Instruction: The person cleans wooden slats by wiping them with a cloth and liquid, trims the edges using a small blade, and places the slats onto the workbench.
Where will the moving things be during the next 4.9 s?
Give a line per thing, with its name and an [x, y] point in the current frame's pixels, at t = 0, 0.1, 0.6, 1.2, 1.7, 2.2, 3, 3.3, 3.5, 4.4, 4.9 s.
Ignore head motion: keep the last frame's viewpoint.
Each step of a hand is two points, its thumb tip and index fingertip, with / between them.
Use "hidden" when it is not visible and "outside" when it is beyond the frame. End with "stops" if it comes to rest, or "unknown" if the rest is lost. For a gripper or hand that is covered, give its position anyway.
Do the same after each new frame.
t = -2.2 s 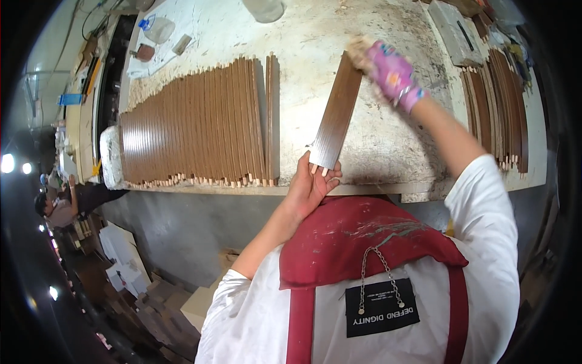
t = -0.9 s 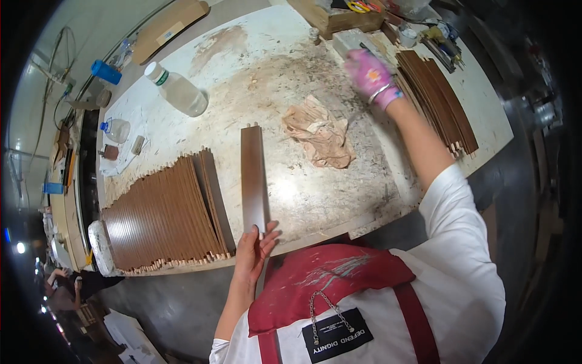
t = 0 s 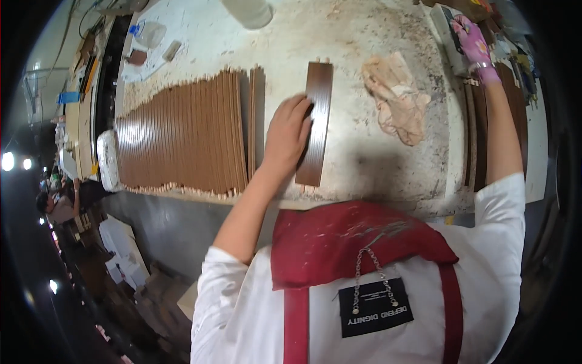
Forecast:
brown wooden slat: [316, 124] [311, 124] [316, 122] [317, 122] [317, 121] [316, 120] [317, 121] [316, 118] [315, 118] [312, 113] [310, 113]
small dark blade: [455, 35] [392, 71] [322, 176] [320, 178] [325, 178] [324, 177] [328, 177] [331, 175] [332, 176] [349, 167] [345, 168]
left hand: [308, 122]/[309, 107] [314, 114]/[314, 95] [318, 111]/[320, 90] [322, 109]/[325, 90] [332, 107]/[329, 84] [331, 106]/[329, 83] [331, 106]/[329, 82] [327, 102]/[321, 79] [326, 101]/[321, 78] [335, 168]/[333, 133] [337, 172]/[334, 138]
right hand: [451, 25]/[450, 24] [398, 82]/[398, 88] [342, 178]/[320, 171] [336, 181]/[320, 173] [339, 182]/[324, 168] [337, 183]/[324, 171] [341, 188]/[328, 168] [344, 185]/[331, 166] [344, 185]/[331, 168] [361, 180]/[352, 157] [357, 182]/[346, 159]

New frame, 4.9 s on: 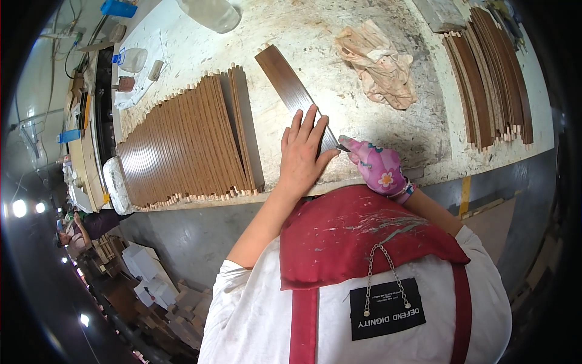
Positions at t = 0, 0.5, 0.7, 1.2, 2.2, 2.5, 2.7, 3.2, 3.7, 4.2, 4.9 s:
brown wooden slat: [296, 98] [297, 97] [298, 98] [298, 97] [305, 93] [304, 93] [305, 93] [304, 94] [308, 91] [301, 98] [302, 93]
small dark blade: [343, 147] [342, 148] [347, 142] [341, 148] [340, 150] [344, 145] [342, 145] [339, 147] [343, 152] [389, 79] outside
left hand: [335, 153]/[325, 119] [331, 158]/[325, 118] [329, 159]/[325, 118] [328, 161]/[326, 120] [326, 160]/[332, 120] [325, 161]/[331, 120] [326, 160]/[332, 119] [326, 161]/[331, 120] [329, 157]/[335, 116] [325, 166]/[297, 124] [296, 172]/[242, 135]
right hand: [358, 160]/[341, 138] [354, 156]/[341, 140] [356, 148]/[344, 135] [355, 151]/[339, 141] [358, 147]/[337, 144] [357, 148]/[339, 136] [352, 147]/[336, 138] [355, 146]/[336, 139] [363, 150]/[346, 148] outside [344, 77]/[305, 102]

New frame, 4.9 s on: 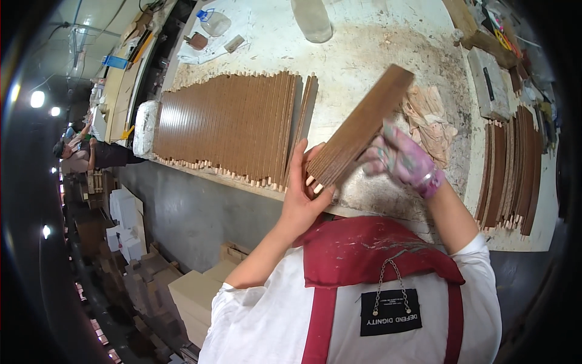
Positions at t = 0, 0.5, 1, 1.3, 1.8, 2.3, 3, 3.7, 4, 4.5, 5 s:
brown wooden slat: [361, 126] [343, 160] [290, 103] [248, 83] [236, 78] [241, 80] [245, 80] [248, 81] [253, 76] [414, 132] [495, 204]
stained beige cloth: [429, 123] [429, 123] [429, 123] [429, 123] [429, 123] [429, 123] [429, 123] [429, 123] [429, 123] [429, 123] [415, 113]
thin small applicator stick: hidden hidden hidden hidden hidden [219, 67] [229, 75] [210, 46] hidden hidden hidden
left hand: [331, 186]/[299, 138] [293, 206]/[266, 149] [198, 117]/[199, 106] [191, 57]/[192, 56] [218, 50]/[215, 51] [219, 70]/[219, 69] [228, 79]/[228, 77] [209, 48]/[210, 47] [214, 49]/[213, 44] [323, 86]/[327, 81] [400, 98]/[396, 93]
right hand: [397, 125]/[359, 134] [357, 137]/[336, 116] [332, 90]/[318, 91] [284, 79]/[282, 77] [268, 81]/[266, 79] [272, 83]/[270, 81] [275, 85]/[271, 83] [276, 84]/[275, 84] [289, 80]/[283, 76] [427, 139]/[429, 120] [488, 194]/[491, 178]

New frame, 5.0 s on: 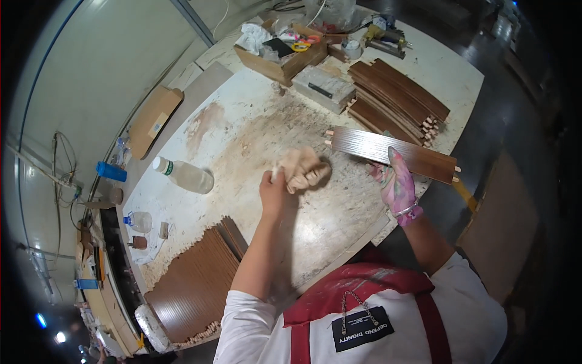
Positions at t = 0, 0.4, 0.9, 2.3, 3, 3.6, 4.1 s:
brown wooden slat: [394, 153] [349, 167] [347, 158] [388, 126] [384, 128] hidden hidden
brown wooden slat: hidden hidden hidden hidden hidden [244, 247] [287, 246]
stained beige cloth: [301, 169] [276, 166] [256, 195] [261, 193] [261, 193] [265, 210] [300, 186]
left hand: [284, 170]/[282, 168] [285, 167]/[286, 163] [248, 197]/[259, 190] [386, 135]/[383, 141] [217, 229]/[218, 222] [271, 272]/[247, 265] [281, 269]/[290, 260]
right hand: [391, 150]/[384, 138] [338, 168]/[330, 163] [353, 154]/[340, 154] [392, 221]/[382, 220] [324, 183]/[318, 173] [256, 200]/[255, 186] [300, 188]/[301, 170]

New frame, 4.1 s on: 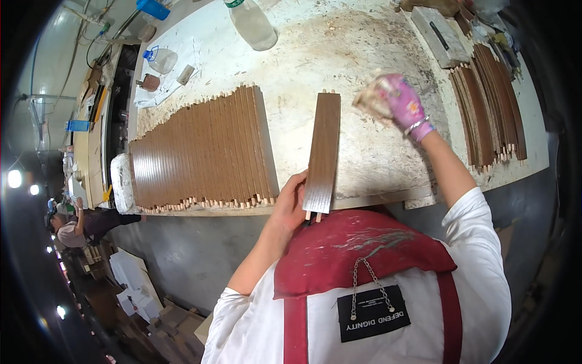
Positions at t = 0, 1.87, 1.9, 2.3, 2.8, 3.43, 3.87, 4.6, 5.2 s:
stained beige cloth: [373, 100] [307, 135] [309, 122] [358, 95] [323, 116] [365, 122] [393, 101] [374, 116] [345, 88]
clear bottle with white cap and green label: [252, 23] [252, 23] [252, 23] [252, 23] [252, 23] [252, 23] [319, 51] [304, 67] [295, 61]
left hand: [303, 174]/[316, 169] [301, 167]/[327, 168] [303, 167]/[328, 168] [308, 159]/[287, 135] [286, 79]/[287, 75] [257, 33]/[240, 16] [302, 68]/[307, 36] [286, 71]/[325, 58] [269, 69]/[287, 43]
right hand: [369, 102]/[377, 87] [313, 119]/[316, 112] [310, 121]/[312, 118] [374, 74]/[359, 73] [320, 99]/[307, 98] [377, 108]/[364, 102] [393, 84]/[382, 78] [399, 103]/[381, 95] [361, 66]/[339, 67]

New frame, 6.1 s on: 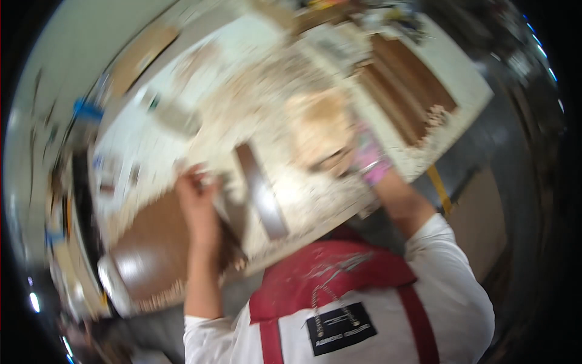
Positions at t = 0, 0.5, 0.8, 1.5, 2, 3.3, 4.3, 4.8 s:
brown wooden slat: [261, 191] [258, 217] [257, 203] [256, 201] [253, 205] [251, 206] [376, 98] [376, 98]
stained beige cloth: [321, 130] [233, 188] [240, 152] [239, 146] [268, 118] [254, 137] [322, 212] [299, 166]
left hand: [213, 182]/[185, 163] [281, 239]/[244, 235] [282, 239]/[244, 236] [280, 237]/[240, 235] [255, 244]/[261, 227] [251, 241]/[269, 229] [361, 124]/[344, 112] [202, 236]/[183, 228]
right hand: [351, 105]/[319, 110] [254, 209]/[241, 197] [240, 177]/[235, 169] [247, 169]/[244, 167] [255, 113]/[254, 109] [245, 134]/[245, 130] [314, 213]/[309, 201] [294, 183]/[291, 170]

